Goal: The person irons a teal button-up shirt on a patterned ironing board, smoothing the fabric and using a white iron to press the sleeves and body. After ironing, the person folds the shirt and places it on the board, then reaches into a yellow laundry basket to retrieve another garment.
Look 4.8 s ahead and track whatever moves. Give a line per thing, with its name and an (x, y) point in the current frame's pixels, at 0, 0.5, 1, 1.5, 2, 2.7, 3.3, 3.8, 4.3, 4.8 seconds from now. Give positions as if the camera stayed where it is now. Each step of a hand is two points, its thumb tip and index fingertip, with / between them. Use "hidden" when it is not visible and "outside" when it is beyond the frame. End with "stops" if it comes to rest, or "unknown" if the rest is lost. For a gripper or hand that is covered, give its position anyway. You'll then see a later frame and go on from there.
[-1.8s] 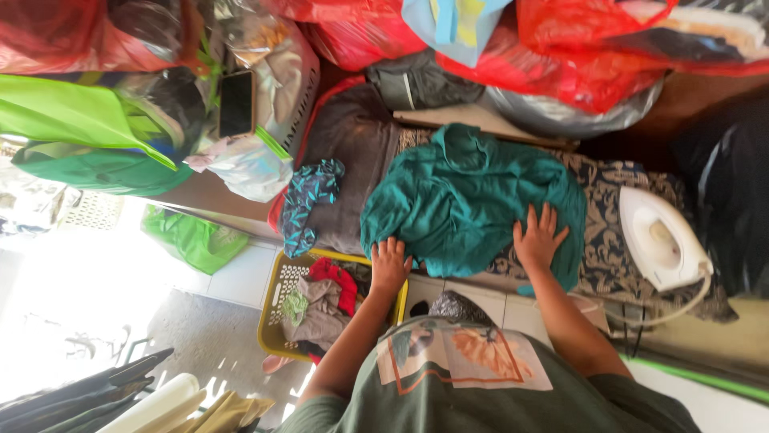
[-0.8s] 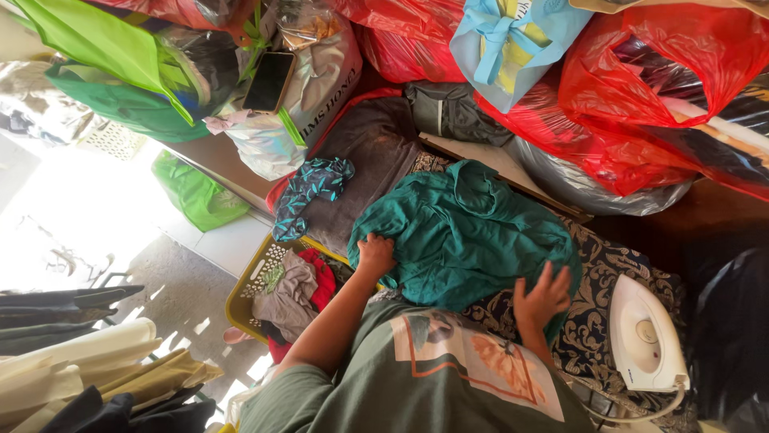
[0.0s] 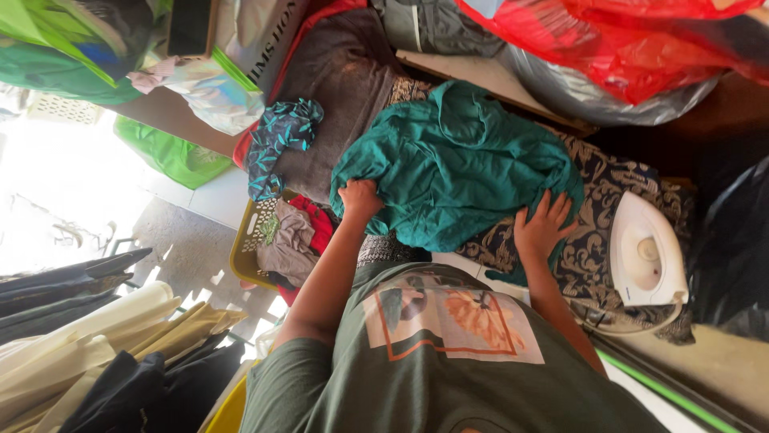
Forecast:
teal button-up shirt: (454, 168) (454, 174) (447, 171) (447, 171) (447, 172) (354, 169) (362, 168) (369, 170) (383, 167) (389, 149)
left hand: (381, 204)/(372, 192) (307, 190)/(306, 187) (348, 178)/(332, 156) (359, 182)/(347, 160) (362, 165)/(347, 151) (273, 118)/(237, 101) (369, 145)/(354, 130) (354, 138)/(345, 131) (294, 60)/(283, 70) (337, 43)/(308, 21)
right hand: (525, 208)/(549, 191) (528, 212)/(547, 196) (519, 216)/(534, 201) (518, 217)/(532, 202) (539, 236)/(570, 225) (574, 184)/(591, 165) (526, 229)/(552, 208) (582, 222)/(589, 215) (680, 208)/(676, 202) (645, 223)/(643, 209)

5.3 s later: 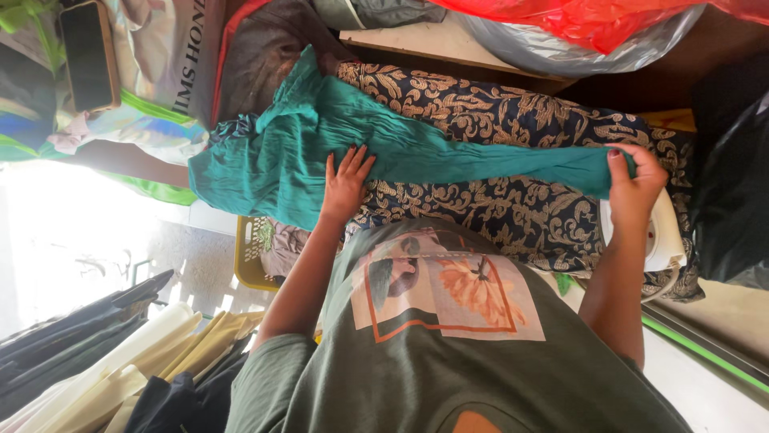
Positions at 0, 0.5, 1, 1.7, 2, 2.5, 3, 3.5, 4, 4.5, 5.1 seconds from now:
teal button-up shirt: (336, 147) (324, 143) (330, 147) (329, 151) (324, 149) (314, 156) (303, 155) stops
white iron: (649, 231) (649, 231) (649, 231) (649, 231) (649, 231) (649, 231) (649, 231) (649, 231) (610, 220) (512, 208) (377, 168)
left hand: (367, 187)/(373, 156) (342, 176)/(356, 152) (366, 173)/(366, 159) (377, 150)/(367, 119) (378, 148)/(364, 117) (376, 150)/(362, 119) (371, 153)/(359, 121) (370, 154)/(361, 122) (371, 151)/(361, 121) (368, 150)/(357, 120) (366, 146)/(356, 118)
right hand: (614, 155)/(613, 146) (634, 156)/(633, 145) (579, 200)/(577, 192) (619, 186)/(629, 185) (633, 179)/(643, 169) (572, 189)/(575, 174) (391, 185)/(385, 158) (456, 184)/(465, 149) (608, 190)/(610, 171) (543, 178)/(560, 153) (399, 153)/(415, 128)

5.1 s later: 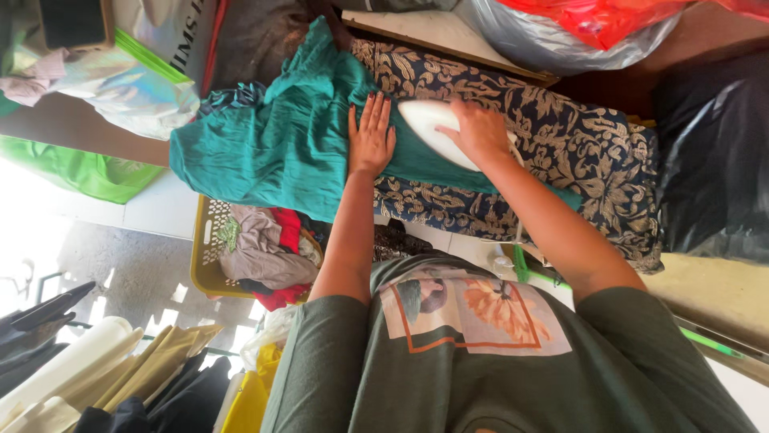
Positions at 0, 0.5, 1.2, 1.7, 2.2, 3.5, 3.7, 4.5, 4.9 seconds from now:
white iron: (451, 132) (433, 119) (423, 111) (450, 172) (425, 113) (616, 164) stops
left hand: (391, 126)/(385, 95) (396, 130)/(385, 95) (367, 146)/(353, 117) (365, 146)/(353, 117) (364, 145)/(353, 116) (354, 141)/(342, 113) (355, 140)/(342, 113) (350, 142)/(335, 115) (353, 164)/(335, 136)
right hand: (434, 133)/(451, 110) (415, 115)/(443, 100) (406, 110)/(429, 89) (432, 177)/(443, 150) (409, 116)/(431, 92) (500, 186)/(514, 162) (499, 184)/(512, 161) (490, 178)/(500, 156) (484, 178)/(494, 156)

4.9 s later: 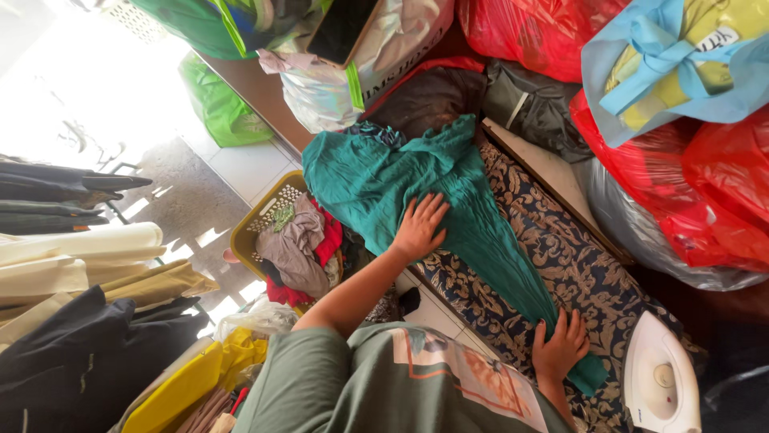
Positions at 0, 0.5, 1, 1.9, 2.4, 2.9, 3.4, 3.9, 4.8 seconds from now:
teal button-up shirt: (421, 192) (415, 197) (422, 197) (422, 197) (433, 211) (439, 229) (503, 264) (485, 233) (369, 248)
navy and turquoise patterned garment: (377, 133) (377, 133) (373, 131) (388, 99) (408, 107) stops
left hand: (443, 231)/(445, 202) (414, 247)/(421, 228) (373, 151)/(378, 135) (399, 125)/(383, 91) (395, 195)/(388, 175) (382, 164)/(379, 165) (484, 117)/(480, 116) (452, 273)/(458, 247) (321, 266)/(336, 249)
right hand: (544, 316)/(564, 304) (485, 242)/(493, 223) (441, 227)/(449, 205) (444, 234)/(454, 212) (465, 235)/(485, 213) (531, 252)/(531, 248) (652, 360)/(654, 356) (573, 344)/(604, 339) (467, 239)/(486, 206)

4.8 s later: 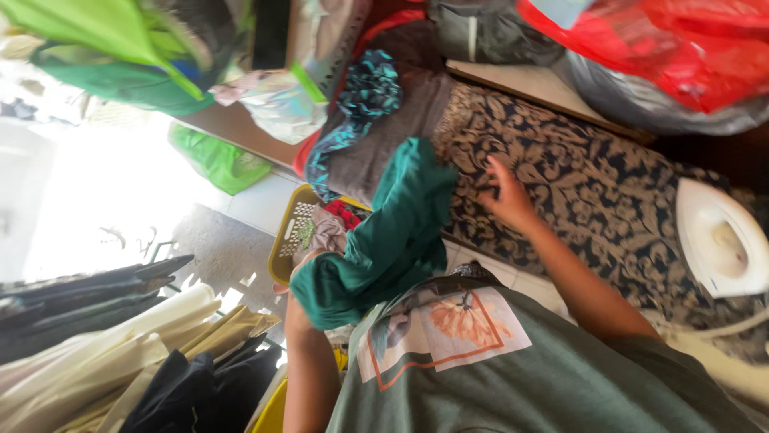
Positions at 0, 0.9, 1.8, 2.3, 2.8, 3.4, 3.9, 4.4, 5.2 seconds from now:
teal button-up shirt: (384, 241) (460, 215) (519, 188) (534, 191) (530, 191) (523, 181) stops
left hand: (345, 273)/(353, 252) (283, 145)/(279, 131) (463, 199)/(457, 165) (431, 187)/(418, 164) (419, 183)/(420, 179) (425, 192)/(424, 174) (470, 206)/(465, 175) (469, 203)/(454, 171) (472, 207)/(453, 175)
right hand: (476, 199)/(484, 160) (623, 170)/(624, 155) (619, 253)/(618, 258) (639, 259)/(647, 250) (578, 222)/(582, 211) (602, 238)/(612, 224) (561, 224)/(579, 206) (569, 218)/(591, 198) (612, 215)/(631, 196)

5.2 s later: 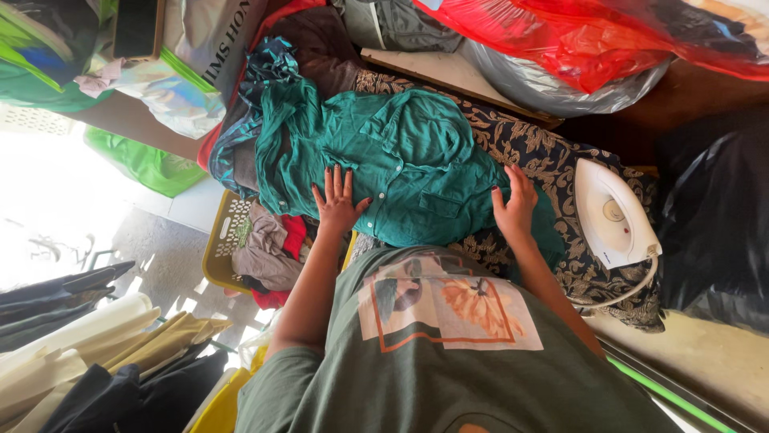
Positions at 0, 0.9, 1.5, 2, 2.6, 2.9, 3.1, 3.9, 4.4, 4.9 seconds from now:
teal button-up shirt: (390, 168) (375, 168) (361, 166) (344, 169) (345, 144) stops
white iron: (614, 215) (614, 215) (614, 215) (614, 215) (614, 215) (614, 215) (614, 215) (614, 215) (589, 210) (440, 166)
left hand: (370, 199)/(347, 170) (469, 207)/(469, 190) (344, 145)/(339, 136) (246, 114)/(234, 102) (377, 147)/(361, 115) (382, 158)/(366, 119) (385, 167)/(369, 122) (397, 178)/(386, 141) (384, 190)/(379, 168) (375, 189)/(372, 173)
right hand: (494, 189)/(507, 169) (485, 212)/(491, 205) (512, 227)/(514, 226) (550, 249)/(552, 235) (534, 180)/(550, 179) (567, 183)/(573, 177) (560, 193)/(565, 182) (492, 199)/(510, 174) (594, 199)/(622, 184) (443, 166)/(459, 147)

